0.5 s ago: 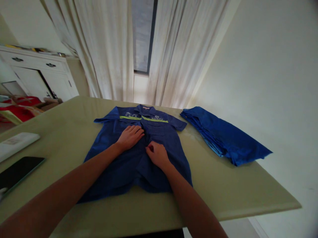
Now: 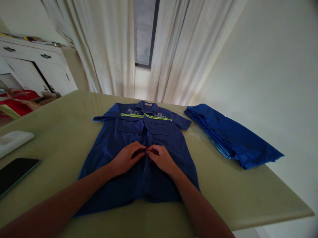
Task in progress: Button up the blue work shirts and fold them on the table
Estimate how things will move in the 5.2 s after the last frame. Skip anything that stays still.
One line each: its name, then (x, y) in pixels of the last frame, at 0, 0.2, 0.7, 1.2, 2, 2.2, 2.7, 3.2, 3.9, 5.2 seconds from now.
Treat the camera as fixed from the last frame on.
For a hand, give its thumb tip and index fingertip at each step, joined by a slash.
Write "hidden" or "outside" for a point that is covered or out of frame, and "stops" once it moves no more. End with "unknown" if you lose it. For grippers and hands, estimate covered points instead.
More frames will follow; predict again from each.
left hand: (144, 154)/(146, 150) (144, 153)/(142, 153) (142, 152)/(143, 150) (139, 153)/(144, 153) (139, 156)/(141, 157) (139, 156)/(143, 156) (138, 156)/(141, 156) (139, 158)/(144, 157) (139, 156)/(143, 155) (140, 154)/(140, 157)

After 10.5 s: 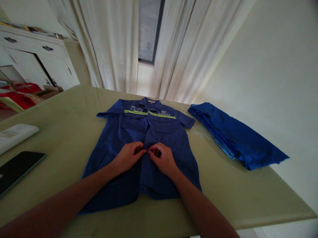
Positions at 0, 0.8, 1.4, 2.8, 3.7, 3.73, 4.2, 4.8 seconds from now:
left hand: (146, 150)/(142, 152) (145, 151)/(142, 151) (146, 150)/(143, 152) (147, 153)/(149, 147) (147, 155)/(148, 156) (147, 155)/(148, 156) (147, 156)/(148, 158) (147, 152)/(149, 148)
right hand: (149, 153)/(149, 152) (149, 152)/(149, 152) (149, 152)/(148, 152) (150, 151)/(152, 158) (154, 153)/(159, 156) (154, 153)/(159, 156) (155, 155)/(158, 155) (153, 147)/(154, 151)

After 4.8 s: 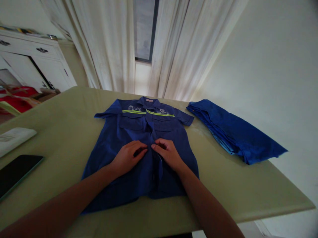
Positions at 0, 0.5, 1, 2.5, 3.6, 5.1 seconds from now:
right hand: (152, 146)/(153, 149) (151, 150)/(150, 150) (150, 154)/(149, 153) (150, 151)/(150, 152) (150, 150)/(148, 153) (149, 153)/(148, 153)

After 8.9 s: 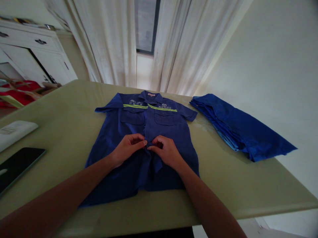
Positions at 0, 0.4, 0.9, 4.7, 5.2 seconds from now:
blue work shirt with yellow stripes: (147, 133) (147, 133) (147, 133) (140, 155) (145, 153)
left hand: (149, 143)/(146, 144) (149, 144)/(147, 143) (149, 144)/(149, 146) (116, 202)/(125, 185) (100, 114)/(101, 114)

